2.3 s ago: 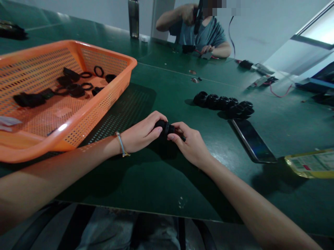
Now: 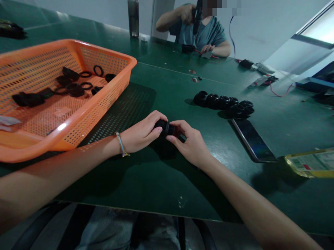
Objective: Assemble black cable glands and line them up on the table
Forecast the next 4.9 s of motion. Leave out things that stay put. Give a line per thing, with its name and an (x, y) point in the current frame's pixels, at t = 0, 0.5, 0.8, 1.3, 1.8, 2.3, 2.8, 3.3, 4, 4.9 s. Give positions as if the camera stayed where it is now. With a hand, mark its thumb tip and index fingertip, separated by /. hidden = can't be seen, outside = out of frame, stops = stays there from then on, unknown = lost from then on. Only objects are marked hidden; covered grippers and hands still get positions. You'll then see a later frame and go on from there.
left hand: (161, 128)/(167, 125) (161, 128)/(167, 125) (162, 128)/(167, 125) (162, 127)/(167, 125) (162, 128)/(167, 126) (162, 127)/(168, 120) (169, 128)/(166, 128) (168, 133)/(165, 127) (171, 125)/(164, 131) (170, 131)/(166, 128)
right hand: (167, 136)/(167, 129) (167, 135)/(166, 129) (167, 136)/(166, 129) (167, 135)/(166, 129) (167, 134)/(167, 131) (163, 141)/(165, 121) (168, 135)/(167, 122) (168, 135)/(166, 126) (165, 137)/(166, 123) (165, 137)/(165, 126)

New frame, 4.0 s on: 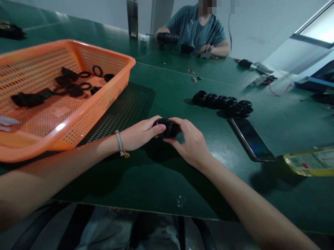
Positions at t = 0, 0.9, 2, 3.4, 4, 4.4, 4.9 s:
black cable gland: (168, 128) (168, 128) (167, 129) (167, 130) (167, 130) (168, 129) (164, 134)
left hand: (169, 124)/(163, 131) (169, 131)/(165, 127) (169, 133)/(164, 129) (170, 129)/(160, 133) (166, 133)/(162, 130) (169, 123)/(163, 134) (156, 117)/(153, 135)
right hand: (164, 137)/(165, 123) (164, 137)/(164, 126) (165, 139)/(165, 125) (162, 140)/(164, 125) (161, 139)/(164, 126) (161, 137)/(164, 125) (157, 142)/(158, 128)

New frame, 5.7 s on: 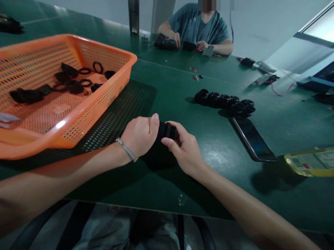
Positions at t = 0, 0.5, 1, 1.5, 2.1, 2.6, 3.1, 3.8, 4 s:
black cable gland: (166, 131) (167, 132) (166, 131) (165, 131) (166, 133) (168, 134) (166, 128) (166, 127) (166, 124)
left hand: (159, 113)/(157, 134) (157, 116)/(156, 129) (160, 117)/(157, 133) (161, 111)/(158, 134) (157, 116)/(157, 131) (161, 121)/(158, 131) (161, 111)/(159, 129) (161, 111)/(162, 128) (162, 104)/(161, 125)
right hand: (160, 137)/(162, 128) (161, 137)/(161, 128) (161, 136)/(161, 129) (160, 140)/(161, 126) (160, 140)/(161, 130) (162, 137)/(161, 135) (158, 136)/(161, 123) (176, 115)/(174, 126) (177, 114)/(173, 121)

